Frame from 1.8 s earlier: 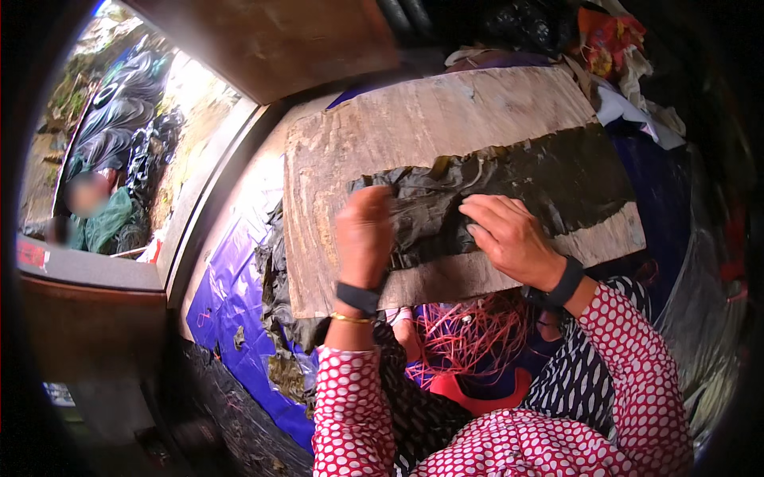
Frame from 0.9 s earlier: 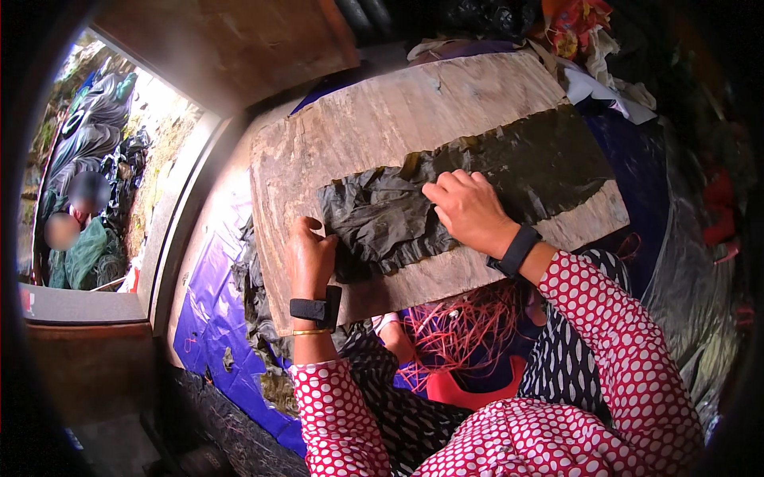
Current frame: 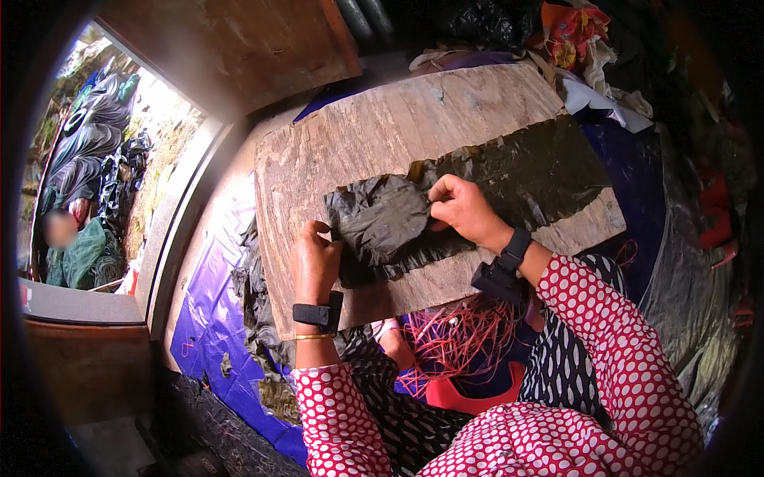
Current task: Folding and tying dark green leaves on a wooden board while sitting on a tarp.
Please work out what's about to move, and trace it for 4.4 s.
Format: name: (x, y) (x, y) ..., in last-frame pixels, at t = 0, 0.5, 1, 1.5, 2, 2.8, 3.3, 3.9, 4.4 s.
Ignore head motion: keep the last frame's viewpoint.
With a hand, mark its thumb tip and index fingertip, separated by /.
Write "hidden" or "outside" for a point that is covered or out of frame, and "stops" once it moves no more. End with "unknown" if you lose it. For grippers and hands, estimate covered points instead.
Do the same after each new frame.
dark green kelp leaf: (468, 200) (469, 199) (474, 196) (462, 203) (477, 196) (490, 185) (513, 191) (478, 190) (465, 196)
left hand: (337, 243)/(325, 231) (337, 232)/(326, 237) (347, 237)/(333, 242) (296, 256)/(287, 258) (263, 245)/(247, 235) (503, 217)/(498, 215) (515, 252)/(513, 237) (517, 334)/(519, 327) (511, 330)/(512, 322)
right hand: (431, 209)/(432, 202) (451, 216)/(440, 203) (447, 230)/(450, 224) (433, 246)/(434, 231) (511, 179)/(509, 173) (570, 169)/(567, 189) (579, 162)/(578, 166) (572, 151)/(566, 136) (578, 147)/(574, 149)

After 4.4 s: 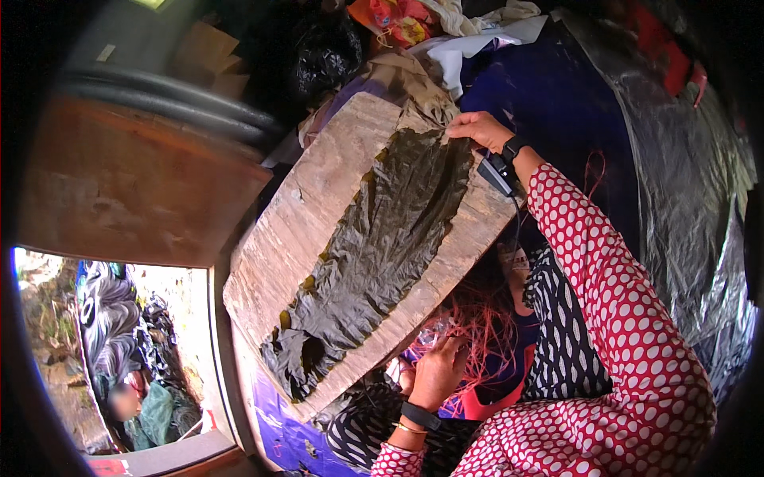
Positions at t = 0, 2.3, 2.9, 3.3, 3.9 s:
dark green kelp leaf: (370, 256) (343, 308) stops
left hand: (464, 351)/(463, 342) (406, 299)/(388, 281) (356, 286)/(343, 280) (348, 295)/(343, 295) (331, 297)/(316, 287)
right hand: (446, 131)/(448, 133) (403, 216)/(415, 211) (400, 210)/(418, 208) (397, 216)/(414, 213) (388, 231)/(400, 212)

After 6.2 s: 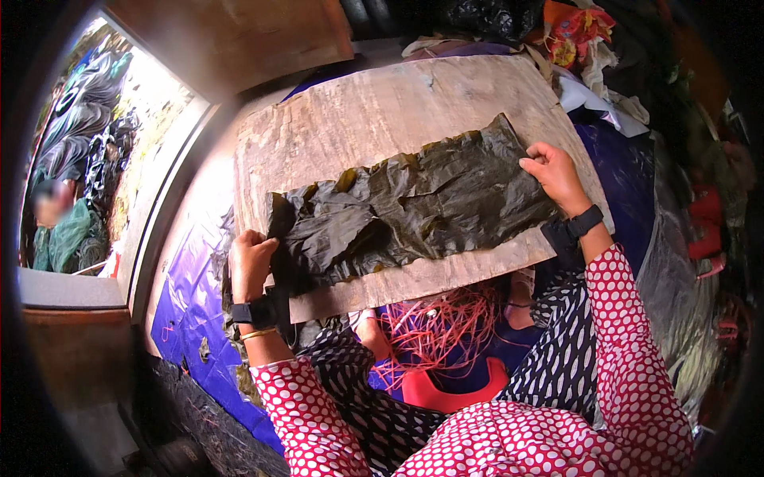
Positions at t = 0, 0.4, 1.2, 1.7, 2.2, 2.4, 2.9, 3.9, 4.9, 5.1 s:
dark green kelp leaf: (406, 210) (428, 208) (422, 206) (427, 200) (430, 197) (435, 195) (439, 202) (456, 187) (467, 184) (467, 181)
left hand: (271, 241)/(264, 248) (290, 234)/(292, 236) (304, 228)/(297, 233) (301, 218)/(299, 228) (321, 219)/(311, 230) (319, 224)/(308, 228) (315, 222)/(295, 213) (475, 235)/(478, 214) (524, 197)/(536, 174) (521, 198)/(539, 177)
right hand: (522, 162)/(528, 161) (539, 158)/(549, 166) (486, 175)/(486, 161) (414, 214)/(410, 203) (447, 211)/(443, 199) (440, 218)/(445, 208) (467, 174)/(463, 169) (542, 157)/(547, 160) (546, 209)/(547, 206) (549, 202)/(546, 201)

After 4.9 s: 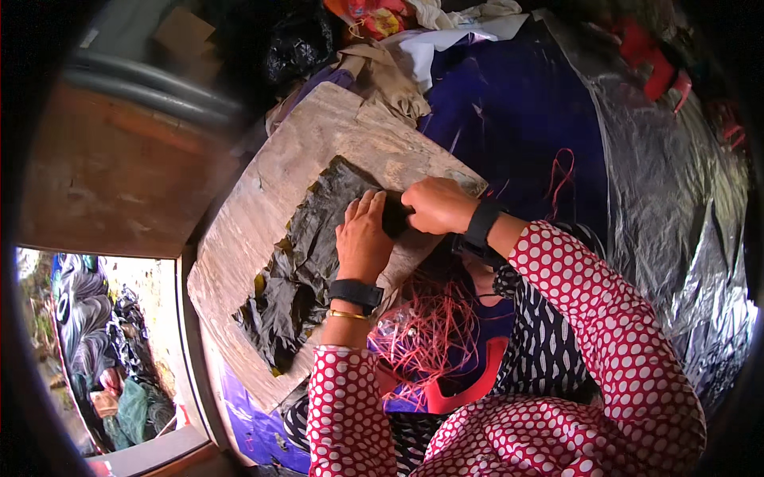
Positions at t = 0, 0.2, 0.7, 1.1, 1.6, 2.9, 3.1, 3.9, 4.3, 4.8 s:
dark green kelp leaf: (320, 256) (315, 258) (312, 270) (299, 286) (295, 293) (260, 337) (261, 345) (261, 331) stops
left hand: (383, 222)/(382, 191) (377, 229)/(382, 195) (237, 340)/(228, 333) (262, 339)/(264, 342) (264, 339)/(263, 346) (263, 329)/(268, 327) (256, 333)/(264, 332) (244, 318)/(241, 313) (233, 312)/(219, 304) (321, 355)/(294, 343)
right hand: (414, 215)/(416, 208) (410, 208)/(412, 206) (379, 179)/(390, 172) (384, 174)/(397, 164) (378, 174)/(397, 169) (253, 336)/(253, 319) (246, 319)/(246, 306) (313, 307)/(327, 307) (325, 294)/(338, 287) (331, 274)/(338, 272)

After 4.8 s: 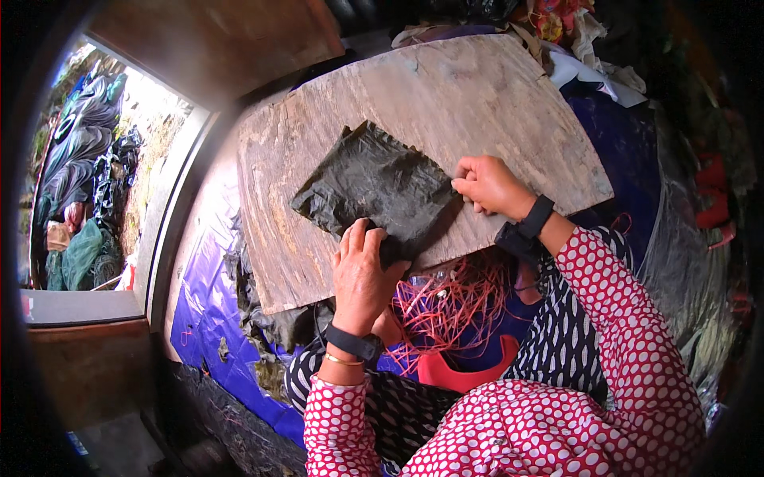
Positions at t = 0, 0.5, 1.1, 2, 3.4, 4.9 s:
left hand: (397, 259)/(377, 231) (357, 230)/(324, 186) (327, 188)/(308, 167) (322, 149)/(319, 146) (316, 222)/(314, 204) (365, 274)/(366, 277)
right hand: (458, 184)/(463, 186) (426, 248)/(426, 235) (407, 223)/(402, 196) (459, 192)/(465, 194) (458, 302)/(453, 301) (509, 168)/(513, 164)

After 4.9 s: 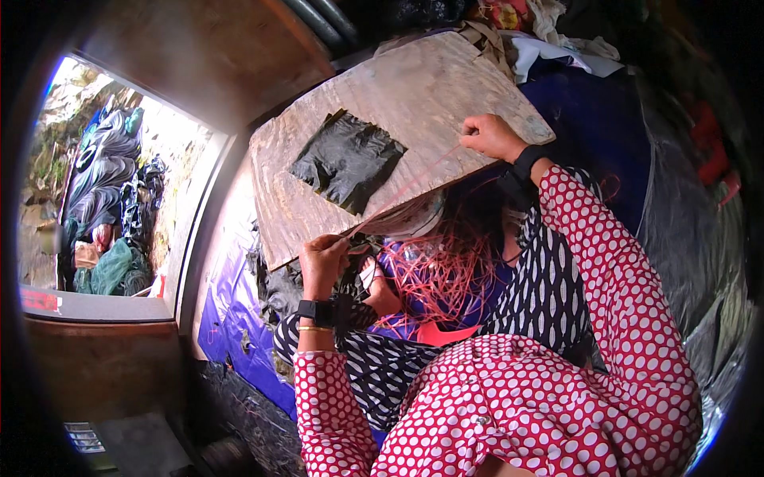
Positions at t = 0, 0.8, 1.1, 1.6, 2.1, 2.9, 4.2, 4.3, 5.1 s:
dark green kelp leaf: (349, 161) (349, 161) (349, 161) (349, 161) (350, 153) (364, 164) (368, 174) stops
red plastic string: (400, 199) (412, 147) (408, 141) (422, 148) (420, 150) (410, 132) (402, 126) (398, 125) (407, 121)
left hand: (345, 239)/(347, 243) (334, 235)/(336, 243) (323, 227)/(324, 234) (305, 213)/(296, 205) (377, 182)/(372, 176) (402, 198)/(396, 187) (295, 226)/(302, 221) (287, 214)/(297, 210) (271, 195)/(283, 182)
right hand: (461, 140)/(467, 137) (429, 120)/(435, 116) (413, 118)/(419, 114) (417, 125)/(426, 120) (411, 132)/(416, 128) (413, 110)/(419, 110) (415, 105)/(425, 104) (416, 103)/(425, 105) (443, 87)/(453, 88)

